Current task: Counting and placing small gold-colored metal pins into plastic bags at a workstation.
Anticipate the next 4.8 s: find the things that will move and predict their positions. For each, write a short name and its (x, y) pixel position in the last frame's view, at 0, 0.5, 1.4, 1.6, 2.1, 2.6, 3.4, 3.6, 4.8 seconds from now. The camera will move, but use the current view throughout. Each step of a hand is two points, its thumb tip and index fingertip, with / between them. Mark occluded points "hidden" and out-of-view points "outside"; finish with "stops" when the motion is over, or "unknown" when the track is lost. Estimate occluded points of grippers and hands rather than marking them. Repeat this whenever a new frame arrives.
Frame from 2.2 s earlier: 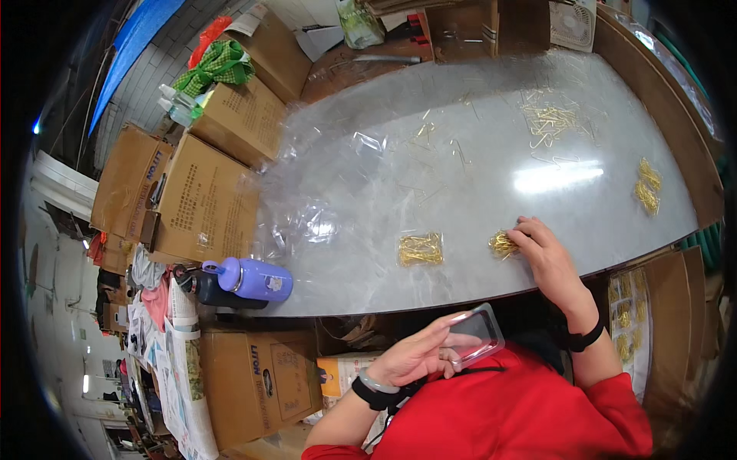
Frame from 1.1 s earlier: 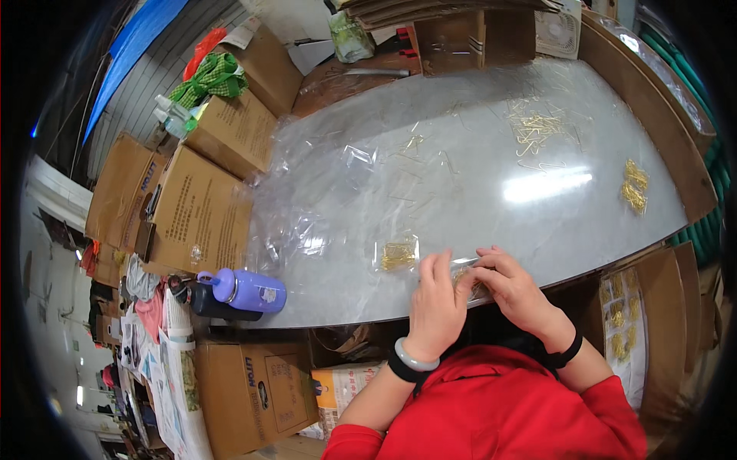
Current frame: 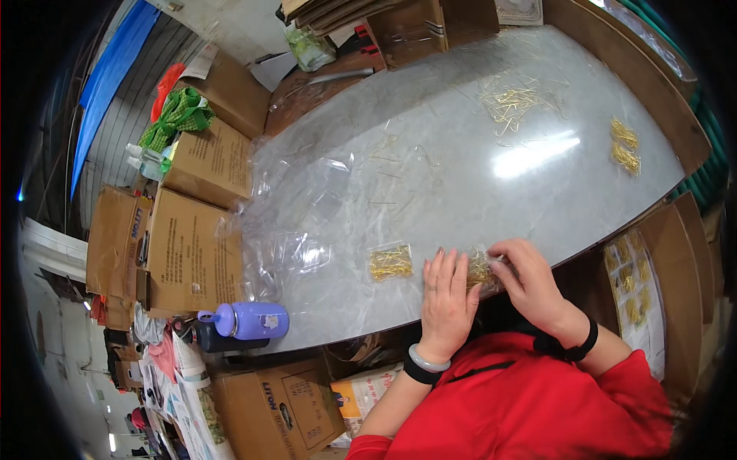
clear plastic tray: (481, 271) (478, 271) (482, 277) (476, 277) (468, 282) (474, 268) (430, 261) (428, 232) (419, 214)
bunch of gold pins: (479, 269) (477, 270) (482, 278) (476, 277) (466, 282) (475, 268) (430, 262) (428, 232) (419, 214)
pile of loose gold pins: (512, 105) (512, 105) (512, 105) (512, 105) (512, 105) (512, 105) (501, 148) (506, 194) (474, 247)
left hand: (476, 285)/(465, 254) (477, 286)/(467, 262) (486, 290)/(463, 262) (492, 295)/(463, 263) (483, 298)/(454, 264) (476, 296)/(460, 266) (456, 311)/(441, 289) (475, 293)/(445, 259) (488, 282)/(457, 235)
right hand: (494, 273)/(494, 252) (491, 273)/(487, 244) (488, 260)/(486, 252) (484, 258)/(477, 244) (481, 294)/(475, 268) (501, 169)/(496, 132) (518, 200)/(511, 162) (515, 252)/(506, 209) (483, 270)/(474, 232)

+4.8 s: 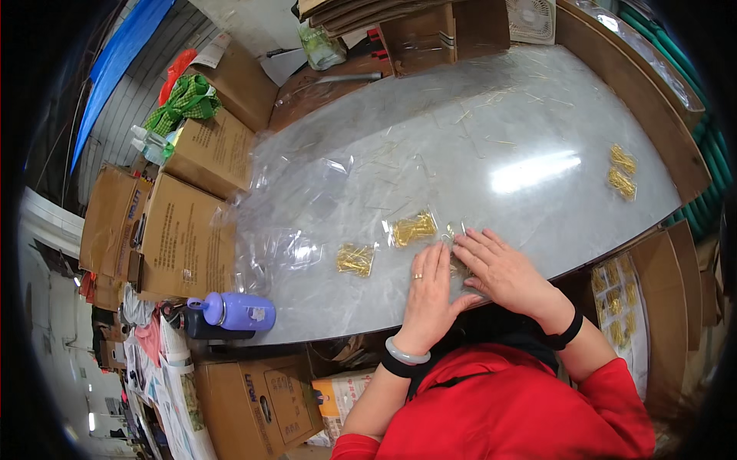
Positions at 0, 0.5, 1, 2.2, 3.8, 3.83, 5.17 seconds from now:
pile of loose gold pins: (458, 260) (481, 272) (464, 272) (475, 276) (459, 269) (459, 270) (480, 265)
left hand: (471, 294)/(443, 247) (474, 293)/(465, 249) (474, 292)/(456, 251) (480, 296)/(461, 252) (459, 285)/(445, 254) (462, 285)/(447, 256) (468, 289)/(461, 256)
right hand: (467, 283)/(460, 244) (490, 250)/(489, 200) (481, 270)/(474, 248) (510, 292)/(479, 250) (474, 283)/(463, 258) (474, 282)/(464, 257) (486, 281)/(480, 251)

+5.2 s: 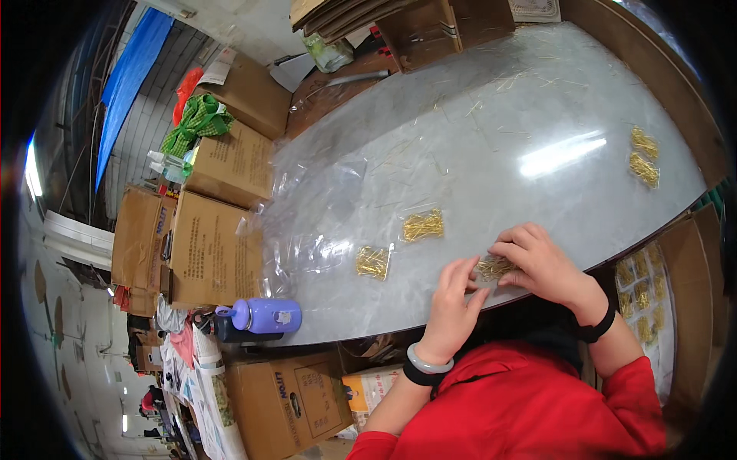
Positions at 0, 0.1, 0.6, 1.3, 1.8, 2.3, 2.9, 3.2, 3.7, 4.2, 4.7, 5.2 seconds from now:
pile of loose gold pins: (493, 268) (497, 268) (510, 260) (501, 261) (503, 259) (495, 264) (485, 270) (474, 280) (476, 270) (490, 281) (485, 275) (477, 281)
left hand: (488, 288)/(479, 255) (480, 288)/(475, 255) (501, 288)/(491, 247) (495, 282)/(489, 250) (493, 281)/(492, 250) (489, 285)/(480, 243) (481, 285)/(465, 238) (463, 297)/(449, 269) (474, 294)/(471, 261) (489, 295)/(477, 252) (479, 286)/(473, 247) (472, 305)/(448, 263)
right hand: (506, 280)/(498, 250) (510, 282)/(498, 251) (529, 263)/(524, 228) (515, 276)/(513, 259) (523, 272)/(525, 263) (502, 274)/(498, 238) (497, 282)/(490, 253) (498, 284)/(485, 264) (498, 285)/(479, 257) (511, 283)/(502, 259) (492, 290)/(482, 246) (492, 295)/(482, 247)

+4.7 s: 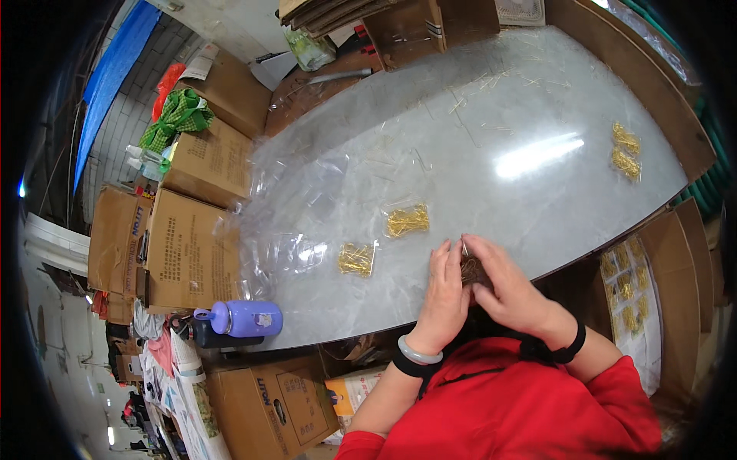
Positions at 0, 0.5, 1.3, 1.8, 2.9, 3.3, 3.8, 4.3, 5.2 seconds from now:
pile of loose gold pins: (471, 269) (462, 276) (471, 272) (471, 272) (439, 265) (457, 251) (468, 254) (463, 251) (473, 243)
left hand: (464, 282)/(457, 242) (458, 300)/(432, 259) (463, 292)/(452, 255) (474, 297)/(459, 256) (433, 274)/(420, 252) (441, 273)/(420, 248) (459, 264)/(445, 240) (463, 266)/(446, 242) (463, 259)/(457, 237)
right hand: (478, 284)/(468, 240) (478, 289)/(467, 241) (483, 284)/(467, 250) (487, 283)/(473, 243) (460, 271)/(441, 254) (465, 236)/(450, 220) (485, 237)/(456, 211) (483, 257)/(466, 234) (512, 228)/(516, 206)

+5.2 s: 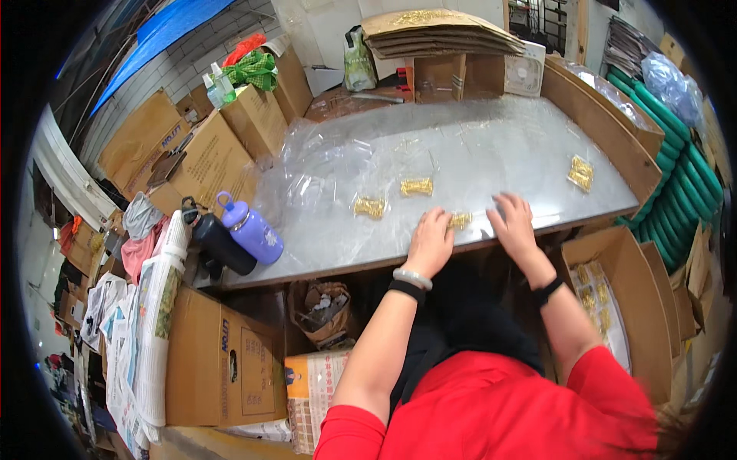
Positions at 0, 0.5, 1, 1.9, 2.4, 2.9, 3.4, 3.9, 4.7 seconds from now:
pile of loose gold pins: (459, 220) (460, 229) (457, 236) (436, 239) (439, 242) (446, 238) (444, 240) (447, 235) (439, 234)
clear tray with gold pins: (370, 207) (370, 207) (370, 207) (370, 207) (370, 207) (370, 207) (370, 207) (370, 207) (440, 285)
left hand: (450, 231)/(447, 214) (452, 247)/(449, 220) (445, 255)/(445, 223) (439, 258)/(426, 226) (441, 258)/(426, 234) (451, 253)/(434, 224) (438, 253)/(433, 224) (335, 216)/(330, 217) (419, 306)/(418, 308)
right hand: (490, 213)/(494, 198) (475, 247)/(474, 215) (470, 247)/(473, 209) (459, 249)/(448, 229) (460, 249)/(449, 227) (461, 246)/(452, 223) (459, 249)/(448, 227) (465, 244)/(454, 225) (456, 244)/(449, 226)

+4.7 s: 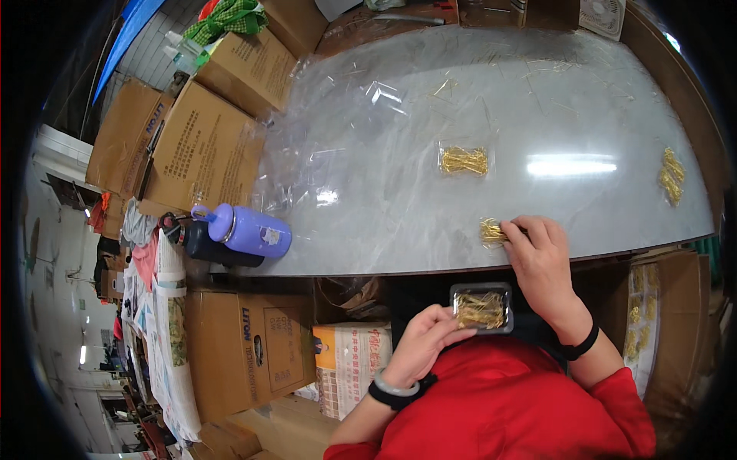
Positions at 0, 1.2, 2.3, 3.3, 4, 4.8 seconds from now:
pile of loose gold pins: (493, 232) (489, 246) (503, 244) (481, 245) (487, 233) (510, 231)
clear tray with gold pins: (481, 308) (490, 251) (503, 244) (483, 245) (487, 233) (511, 231)
left hand: (453, 320)/(451, 325) (471, 261)/(474, 233) (494, 254)/(493, 227) (477, 260)/(455, 202) (476, 250)/(469, 222) (494, 254)/(491, 214)
right hand: (512, 248)/(507, 225) (506, 249)/(498, 229) (524, 257)/(514, 227) (489, 273)/(491, 226) (504, 255)/(498, 218) (523, 256)/(527, 199)

